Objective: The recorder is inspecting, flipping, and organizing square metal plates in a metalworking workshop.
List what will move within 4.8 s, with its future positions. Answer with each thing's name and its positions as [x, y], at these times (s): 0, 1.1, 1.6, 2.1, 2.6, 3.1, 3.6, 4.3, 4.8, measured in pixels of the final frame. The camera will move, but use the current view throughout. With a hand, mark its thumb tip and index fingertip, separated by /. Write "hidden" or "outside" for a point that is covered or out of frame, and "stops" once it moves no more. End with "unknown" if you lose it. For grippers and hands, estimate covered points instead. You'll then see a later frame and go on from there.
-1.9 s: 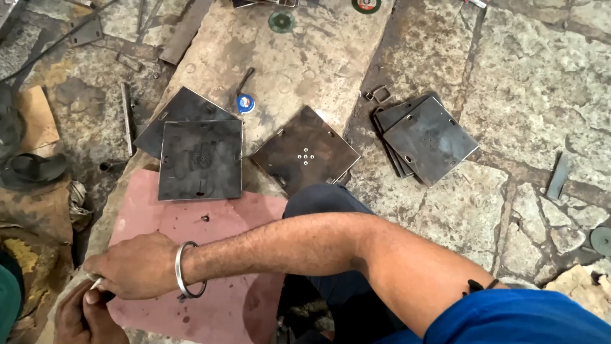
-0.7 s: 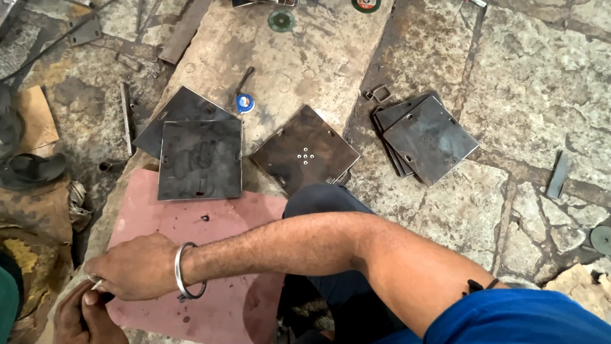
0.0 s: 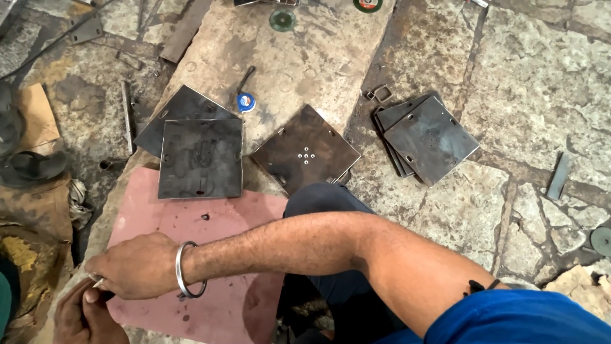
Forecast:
left hand: [85, 290]/[96, 285] [92, 291]/[100, 283] [91, 292]/[96, 284] [88, 292]/[95, 284] [94, 292]/[96, 285] [88, 289]/[97, 281] [87, 289]/[96, 280] [87, 285]/[102, 273] [86, 284]/[101, 276]
right hand: [103, 291]/[99, 276] [104, 289]/[105, 274] [105, 287]/[107, 274] [102, 288]/[108, 273] [100, 283]/[110, 272] [103, 286]/[104, 270] [98, 285]/[106, 270] stops

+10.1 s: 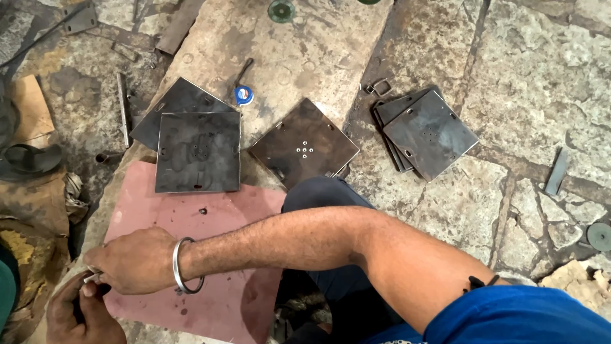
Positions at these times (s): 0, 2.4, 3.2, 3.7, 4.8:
small white chalk-like piece: [91, 278] [98, 273] [102, 262] stops
left hand: [82, 282]/[97, 276] [83, 298]/[78, 290] [107, 272]/[100, 266] [101, 271]/[101, 265] [106, 268]/[111, 264]
right hand: [99, 285]/[102, 267] [108, 271]/[106, 255] [109, 259]/[105, 249] [103, 254]/[91, 243] [102, 254]/[97, 249]

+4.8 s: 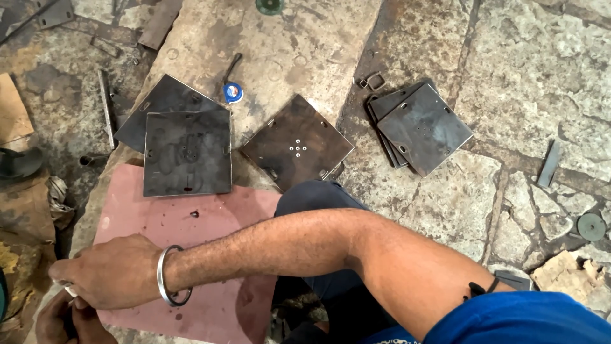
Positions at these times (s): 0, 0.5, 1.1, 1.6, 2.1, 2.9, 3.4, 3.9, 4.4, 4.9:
left hand: [78, 298]/[85, 292] [71, 305]/[74, 297] [69, 300]/[78, 291] [73, 301]/[71, 297] [73, 299]/[80, 293] stops

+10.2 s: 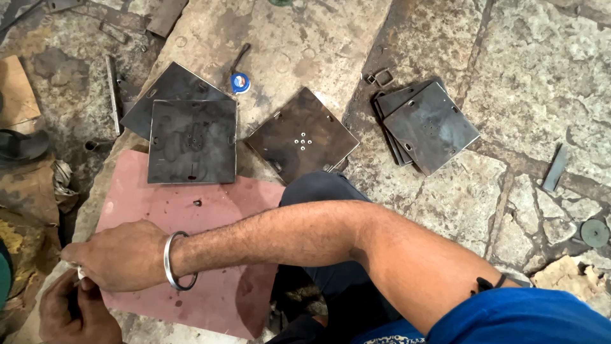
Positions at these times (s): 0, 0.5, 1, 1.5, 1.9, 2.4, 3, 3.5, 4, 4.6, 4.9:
right hand: [86, 271]/[77, 261] [88, 271]/[76, 261] [91, 268]/[79, 259] [89, 269]/[79, 257] [89, 270]/[76, 258] [89, 271]/[76, 257] [86, 271]/[80, 262] [90, 273]/[85, 255] [91, 274]/[90, 261] stops

